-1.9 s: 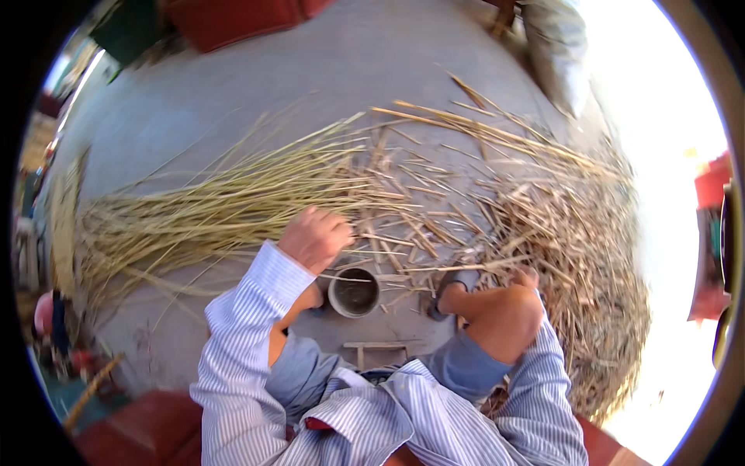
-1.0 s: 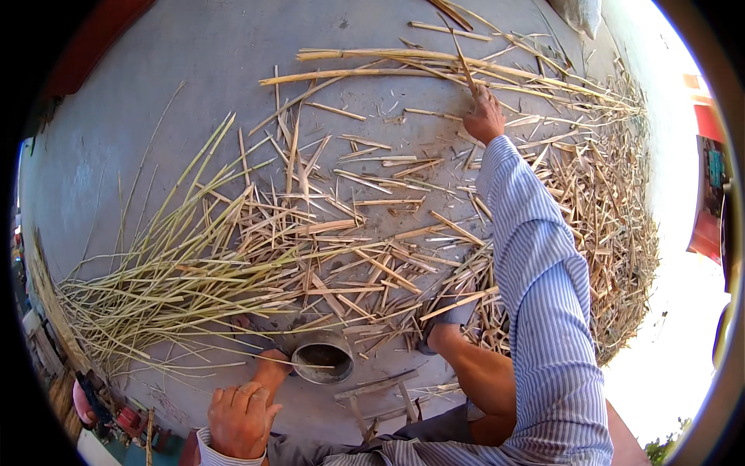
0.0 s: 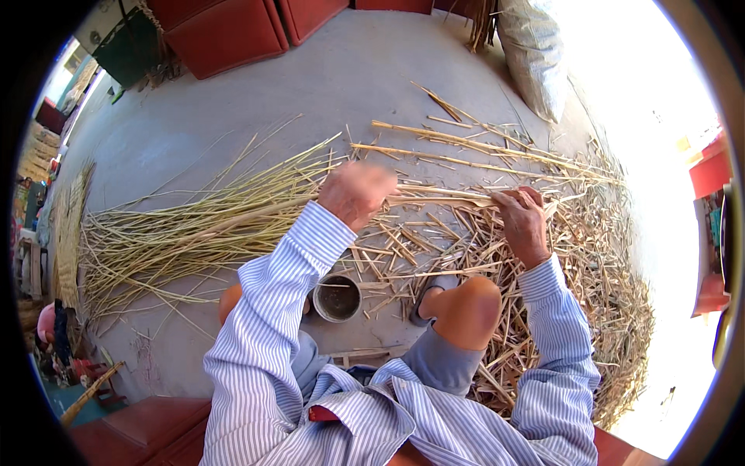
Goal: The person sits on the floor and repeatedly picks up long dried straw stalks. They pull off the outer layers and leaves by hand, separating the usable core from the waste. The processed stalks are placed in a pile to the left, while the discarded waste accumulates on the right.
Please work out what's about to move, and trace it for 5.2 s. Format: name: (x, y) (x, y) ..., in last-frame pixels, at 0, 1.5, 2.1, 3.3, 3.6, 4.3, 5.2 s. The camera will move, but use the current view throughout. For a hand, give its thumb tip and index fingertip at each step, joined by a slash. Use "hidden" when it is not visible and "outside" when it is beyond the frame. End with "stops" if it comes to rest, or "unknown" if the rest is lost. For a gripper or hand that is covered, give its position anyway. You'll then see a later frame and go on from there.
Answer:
long straw stalk with leafy tip: (413, 192) (404, 157) (432, 165) (417, 179) (422, 175) (466, 151) (442, 147)
left hand: (388, 195)/(388, 181) (368, 184)/(360, 176) (418, 194)/(420, 184) (381, 229)/(371, 210) (368, 215)/(365, 198) (358, 184)/(347, 180) (425, 177)/(409, 171)
right hand: (503, 206)/(497, 195) (481, 155)/(472, 157) (495, 161)/(486, 159) (536, 173)/(533, 165) (531, 173)/(528, 165) (523, 157)/(519, 149) (467, 148)/(455, 145)

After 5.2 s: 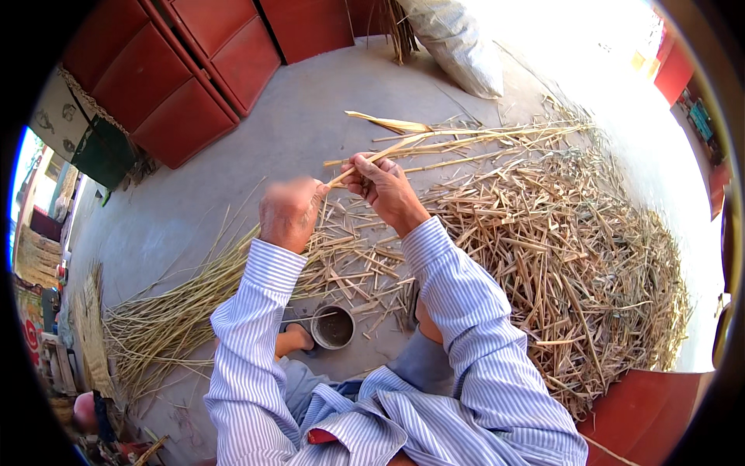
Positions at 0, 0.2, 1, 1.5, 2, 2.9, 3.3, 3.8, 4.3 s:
long straw stalk with leafy tip: (367, 162) (381, 161) (385, 158) (377, 155) (378, 160) (384, 173) (391, 172) (397, 164) (399, 166)
left hand: (327, 191)/(316, 192) (324, 198)/(315, 198) (311, 191)/(294, 199) (273, 200)/(258, 217) (328, 186)/(323, 177) (279, 156)/(277, 162) (320, 161)/(316, 163) (360, 186)/(355, 175) (349, 185)/(346, 175)
right hand: (362, 155)/(354, 157) (376, 156)/(365, 157) (379, 154)/(371, 157) (397, 143)/(385, 141) (374, 151)/(363, 151) (395, 157)/(387, 154) (430, 145)/(422, 141) (448, 142)/(439, 142) (432, 144)/(425, 151)

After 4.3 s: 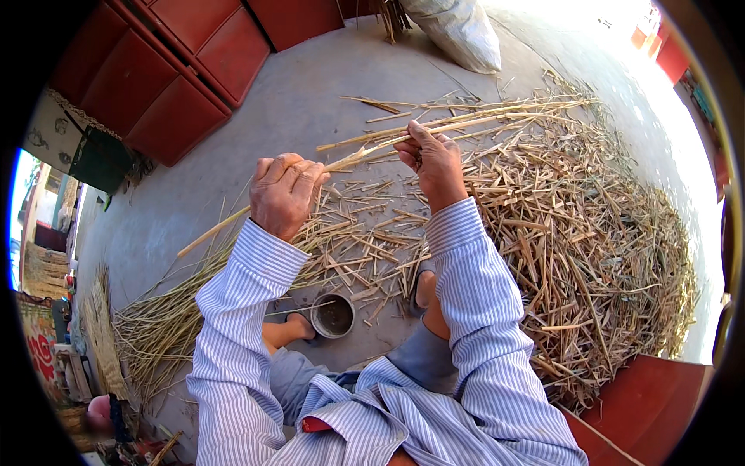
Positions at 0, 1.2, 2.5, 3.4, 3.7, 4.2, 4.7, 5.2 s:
long straw stalk with leafy tip: (378, 148) (367, 153) (363, 137) (379, 136) (368, 140) (364, 135) (365, 144) (342, 143)
left hand: (324, 173)/(319, 163) (319, 174)/(322, 164) (330, 153)/(322, 152) (286, 172)/(277, 172) (277, 180)/(268, 177) (315, 166)/(302, 154) (344, 157)/(331, 158) (312, 154)/(299, 166)
right hand: (415, 122)/(408, 130) (390, 125)/(387, 140) (380, 123)/(372, 129) (438, 121)/(432, 112) (433, 113)/(422, 110) (399, 120)/(391, 115) (386, 125)/(377, 130) (371, 124)/(364, 124)

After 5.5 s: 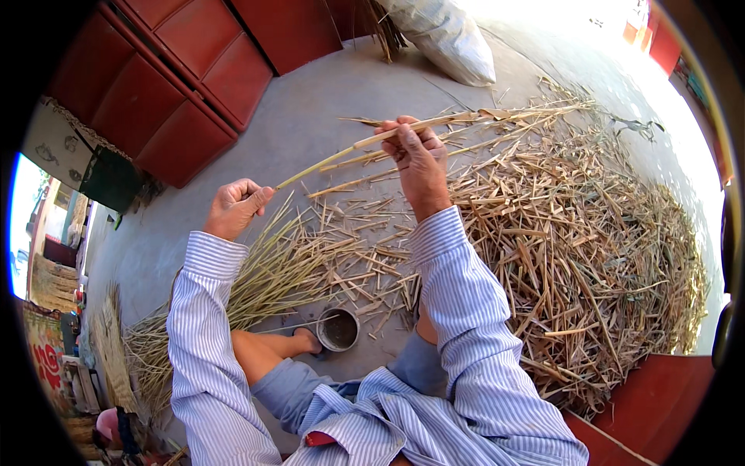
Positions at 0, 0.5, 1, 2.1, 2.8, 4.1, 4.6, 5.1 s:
long straw stalk with leafy tip: (326, 162) (321, 176) (299, 183) (323, 184) (287, 203) stops
left hand: (271, 186)/(262, 201) (266, 208)/(257, 219) (214, 238)/(207, 243) (306, 198)/(296, 203) (274, 213)/(265, 219) (273, 220)/(268, 223) (248, 239)/(245, 243) (265, 227)/(261, 227)
right hand: (407, 125)/(399, 118) (389, 139)/(384, 139) (432, 129)/(428, 137) (350, 159)/(348, 160) (316, 173)/(312, 171) (304, 184)/(303, 186) (360, 145)/(362, 153) (381, 138)/(379, 145)

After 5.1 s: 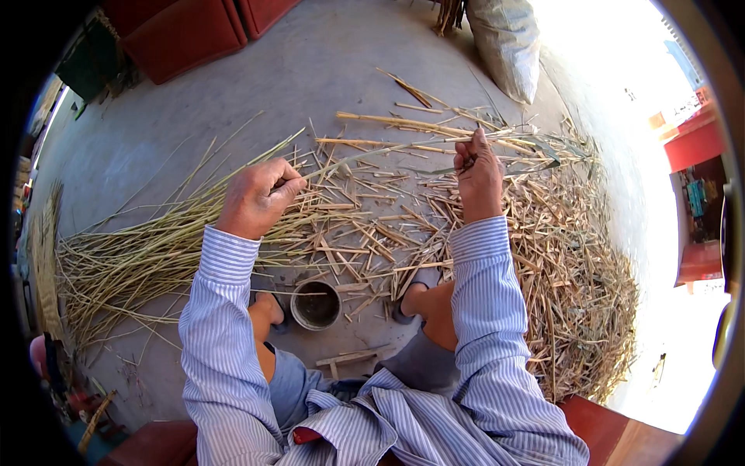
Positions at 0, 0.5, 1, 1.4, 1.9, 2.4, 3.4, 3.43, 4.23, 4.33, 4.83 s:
long straw stalk with leafy tip: (338, 164) (345, 169) (356, 168) (358, 167) (363, 165) (363, 186) (368, 171) (367, 170) (381, 171) (382, 174) (377, 180)
left hand: (301, 182)/(292, 180) (334, 180)/(326, 168) (213, 125)/(220, 130) (332, 184)/(319, 182) (320, 189)/(306, 180) (285, 126)/(284, 134) (347, 173)/(334, 163) (353, 174)/(340, 165) (360, 188)/(348, 185) (359, 190)/(347, 188) (343, 194)/(332, 194)
right hand: (477, 131)/(467, 136) (374, 150)/(368, 152) (416, 141)/(409, 150) (417, 138)/(409, 147) (429, 142)/(416, 148) (402, 157)/(395, 162) (402, 152)/(396, 154) (401, 152)/(396, 153) (442, 135)/(438, 149) (459, 133)/(454, 146) (503, 138)/(497, 140)

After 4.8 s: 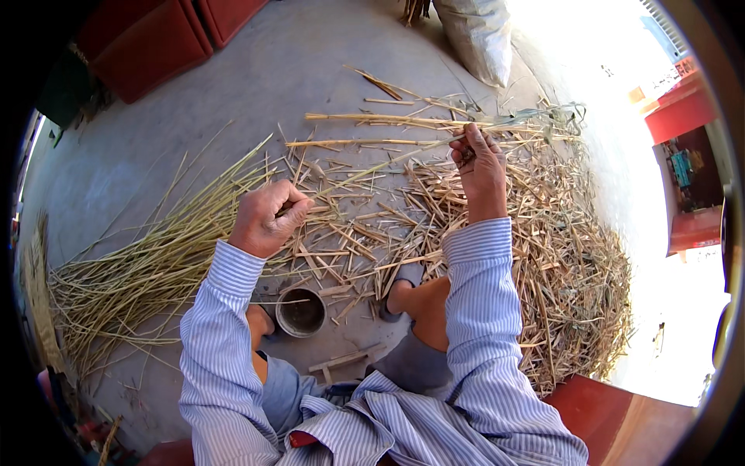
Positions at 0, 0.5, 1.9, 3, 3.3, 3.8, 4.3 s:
long straw stalk with leafy tip: (343, 183) (346, 178) (289, 199) (246, 234) (245, 166) (202, 245) hidden
left hand: (309, 202)/(298, 203) (315, 199)/(299, 202) (281, 212)/(265, 213) (235, 245)/(232, 237) (159, 236)/(162, 229) (199, 274)/(194, 255) (211, 278)/(206, 256)
right hand: (474, 126)/(468, 129) (415, 131)/(409, 139) (485, 157)/(492, 152) (460, 150)/(455, 154) (387, 169)/(387, 176) (200, 248)/(201, 253) (208, 248)/(208, 240)

